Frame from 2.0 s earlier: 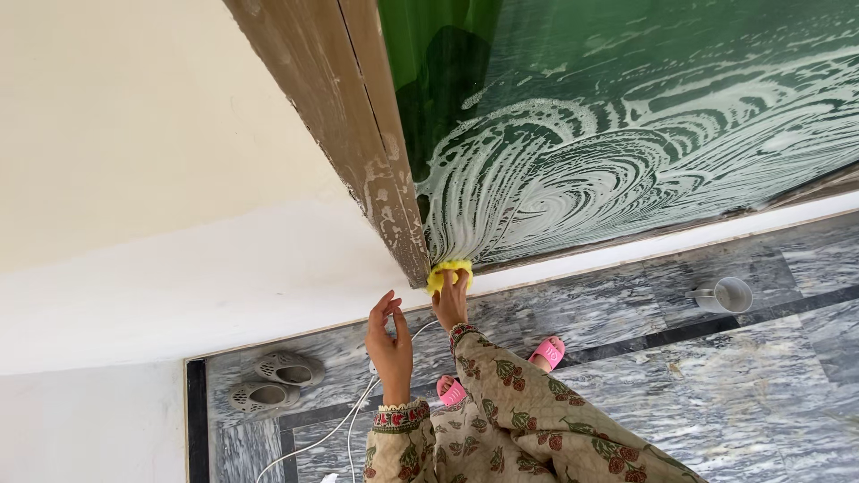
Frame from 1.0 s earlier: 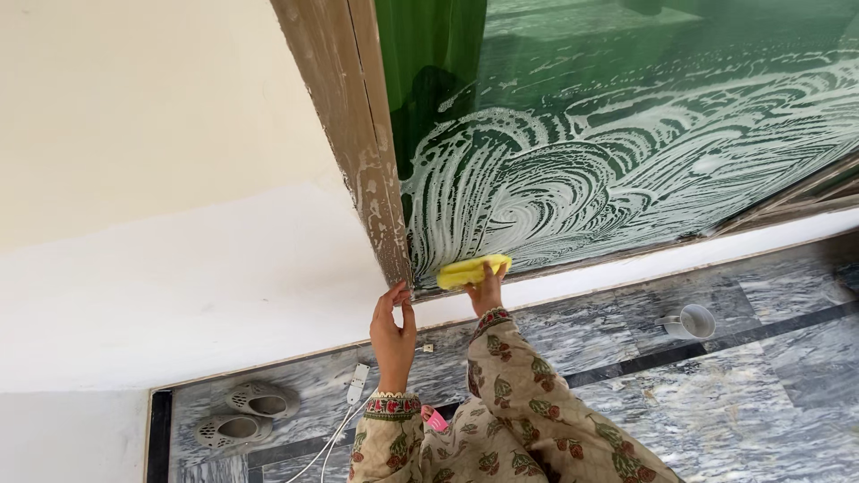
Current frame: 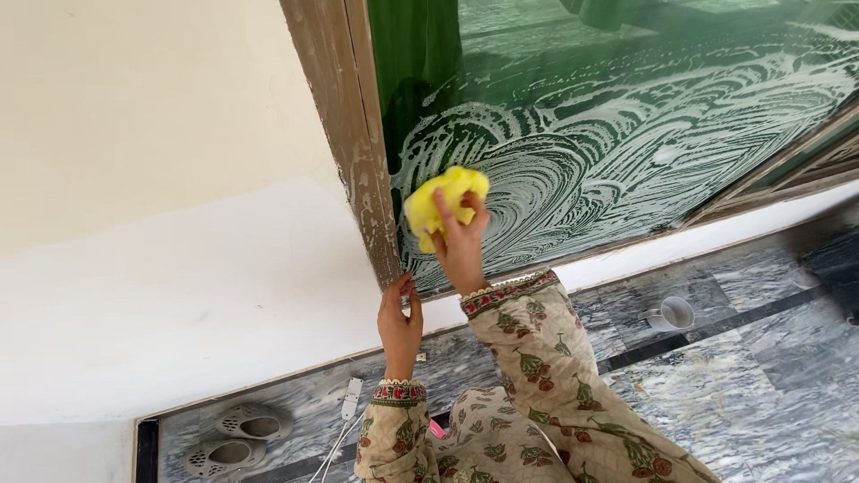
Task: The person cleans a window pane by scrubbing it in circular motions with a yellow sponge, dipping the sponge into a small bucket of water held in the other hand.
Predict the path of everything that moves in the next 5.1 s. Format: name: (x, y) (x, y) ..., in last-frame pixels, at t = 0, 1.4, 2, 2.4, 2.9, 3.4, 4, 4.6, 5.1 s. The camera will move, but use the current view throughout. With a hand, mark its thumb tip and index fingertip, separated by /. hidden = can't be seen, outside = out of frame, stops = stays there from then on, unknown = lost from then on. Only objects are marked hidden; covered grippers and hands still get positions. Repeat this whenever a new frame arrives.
yellow sponge: (444, 204) (482, 81) (471, 165) (713, 127) (581, 107) (700, 153) (793, 145) outside outside
left hand: (412, 292)/(408, 274) (516, 144)/(529, 106) (482, 238)/(434, 212) (469, 260)/(429, 230) (493, 244)/(477, 216) (567, 226)/(567, 199) (583, 209)/(573, 184) (593, 205)/(574, 182) (593, 208)/(571, 184)
right hand: (434, 232)/(439, 198) (543, 274)/(548, 255) (436, 230)/(431, 183) (699, 126)/(740, 105) (537, 155)/(544, 117) (663, 163)/(702, 138) (771, 138)/(818, 124) outside (844, 83)/outside

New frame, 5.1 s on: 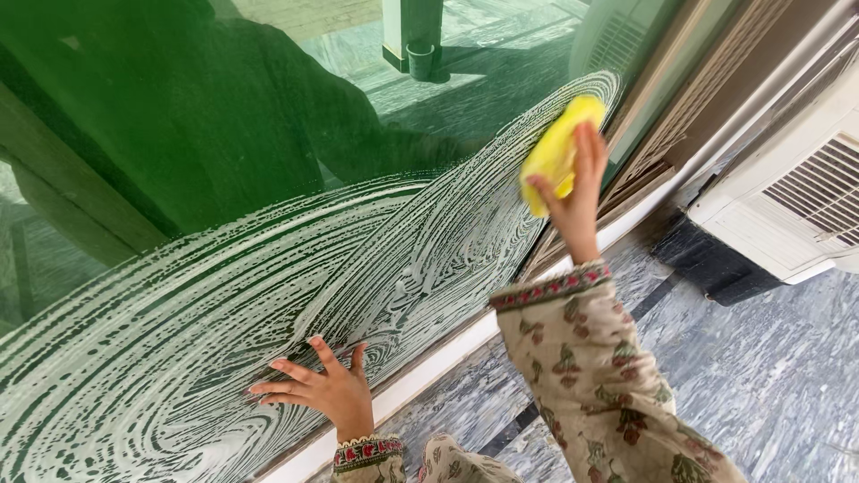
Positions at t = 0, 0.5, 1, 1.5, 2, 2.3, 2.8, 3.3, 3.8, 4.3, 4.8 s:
yellow sponge: (561, 154) (501, 269) (515, 225) (476, 219) (461, 264) (372, 327) (427, 291) (454, 269) (485, 248) (456, 222) (390, 328)
left hand: (364, 339)/(311, 335) (343, 345)/(326, 325) (324, 371)/(317, 336) (316, 388)/(312, 342) (315, 386)/(310, 345) (313, 388)/(308, 343) (311, 391)/(304, 346) (311, 375)/(280, 350) (318, 380)/(278, 359) stops
right hand: (531, 179)/(581, 131) (492, 266)/(525, 249) (498, 234)/(533, 212) (459, 243)/(489, 218) (446, 279)/(478, 254) (353, 360)/(379, 321) (404, 304)/(435, 276) (429, 273)/(469, 247) (463, 259)/(500, 233) (435, 249)/(474, 207) (384, 344)/(382, 309)

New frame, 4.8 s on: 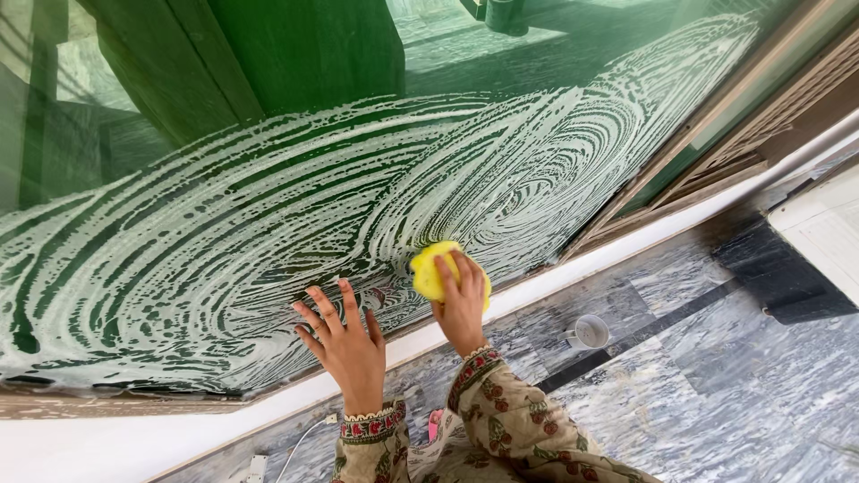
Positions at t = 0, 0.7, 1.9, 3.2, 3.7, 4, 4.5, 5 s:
yellow sponge: (447, 274) (507, 250) (516, 241) (541, 217) (575, 192) (511, 247) (491, 246) (525, 213)
left hand: (367, 308)/(340, 278) (376, 308)/(346, 277) (428, 310)/(416, 279) (476, 280)/(446, 250) (464, 286)/(436, 253) (459, 284)/(430, 256) (458, 287)/(433, 253) (454, 290)/(432, 256)
right hand: (437, 289)/(444, 253) (491, 246)/(527, 224) (503, 242)/(532, 221) (527, 228)/(549, 201) (570, 194)/(598, 168) (500, 250)/(518, 227) (482, 267)/(491, 238) (497, 236)/(528, 201)

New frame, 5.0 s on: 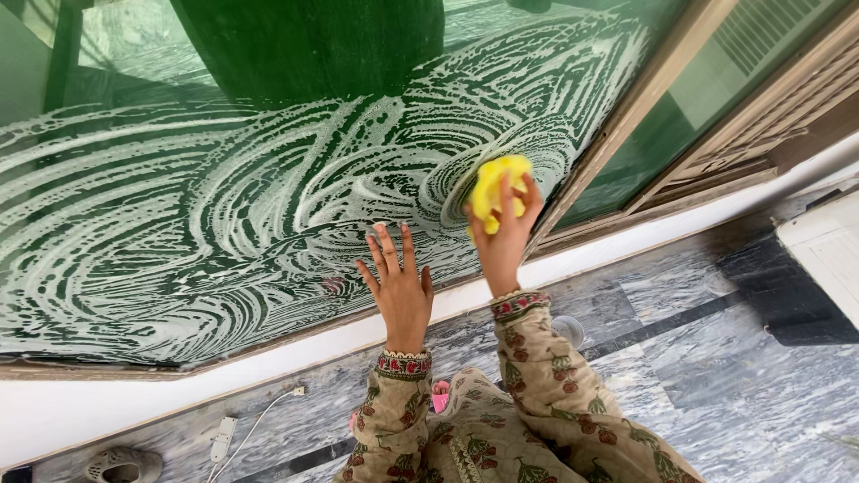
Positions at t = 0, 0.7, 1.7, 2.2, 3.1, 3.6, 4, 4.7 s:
yellow sponge: (499, 189) (667, 102) (551, 225) (558, 222) (446, 206) (348, 275) (233, 234) (79, 321)
left hand: (424, 262)/(402, 226) (424, 264)/(403, 226) (429, 262)/(411, 224) (430, 261)/(414, 225) (458, 236)/(475, 200) (398, 273)/(369, 256) (319, 242)/(272, 222) (181, 293)/(106, 301)
right hand: (471, 211)/(502, 177) (662, 126)/(709, 82) (550, 223)/(581, 207) (545, 217)/(584, 198) (538, 227)/(503, 209) (520, 232)/(489, 224) (502, 239)/(479, 231) (484, 258)/(461, 241)

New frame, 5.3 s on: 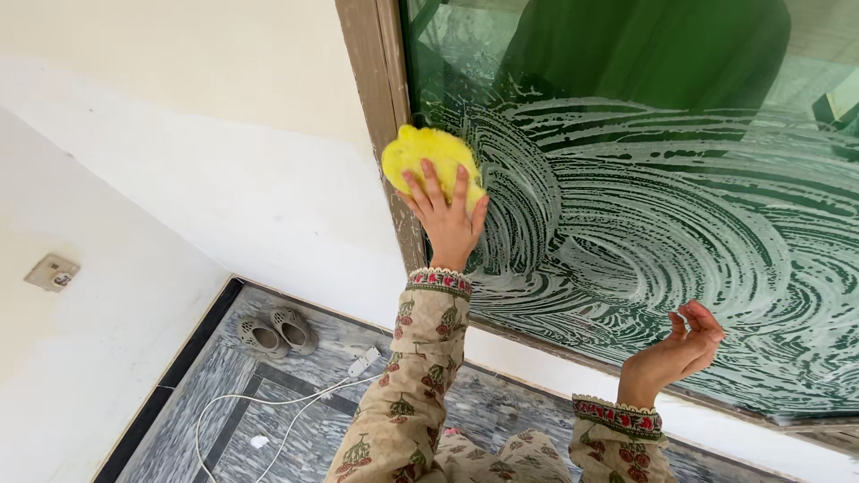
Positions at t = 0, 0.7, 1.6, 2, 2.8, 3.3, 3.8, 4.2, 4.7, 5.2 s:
yellow sponge: (432, 168) (415, 156) (542, 233) (766, 160) outside (786, 275) (631, 251) outside (607, 171) (841, 353)
left hand: (484, 198)/(461, 170) (469, 175)/(439, 148) (529, 258)/(548, 239) (512, 239)/(514, 207) (517, 239)/(503, 200) (541, 254)/(528, 209) (617, 283)/(611, 236) (647, 294)/(637, 246) (597, 271)/(575, 228) (635, 276)/(621, 233)
right hand: (723, 335)/(694, 310) (714, 334)/(688, 310) (523, 267)/(543, 233) (706, 163)/(815, 156) (841, 256)/outside (737, 273)/(837, 290) (595, 278)/(623, 247) outside (579, 205)/(589, 162) (793, 339)/outside

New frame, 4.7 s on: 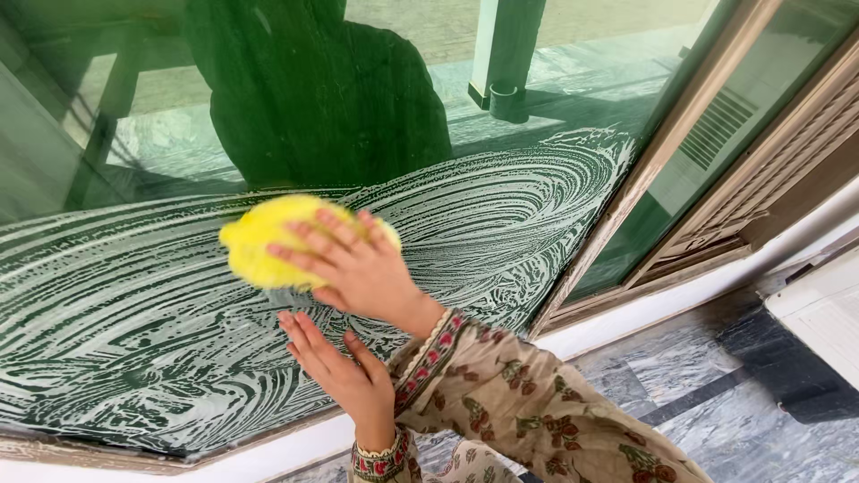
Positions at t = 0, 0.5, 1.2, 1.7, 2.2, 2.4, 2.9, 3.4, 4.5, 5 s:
yellow sponge: (306, 243) (540, 268) (572, 220) (572, 235) (414, 311) (484, 246) (458, 259) (417, 306) (547, 267) (591, 187)
left hand: (346, 332)/(301, 310) (389, 308)/(355, 282) (410, 311)/(391, 277) (412, 315)/(400, 281) (395, 324)/(389, 287) (372, 329)/(361, 292) (382, 326)/(365, 292) (386, 324)/(359, 294) (378, 321)/(343, 293) (378, 328)/(344, 292)
right hand: (307, 280)/(279, 248) (516, 275)/(556, 254) (542, 233)/(590, 207) (541, 247)/(583, 221) (401, 331)/(410, 304) (464, 267)/(483, 244) (441, 287)/(446, 258) (407, 339)/(401, 309) (526, 268)/(562, 249) (551, 212)/(600, 178)

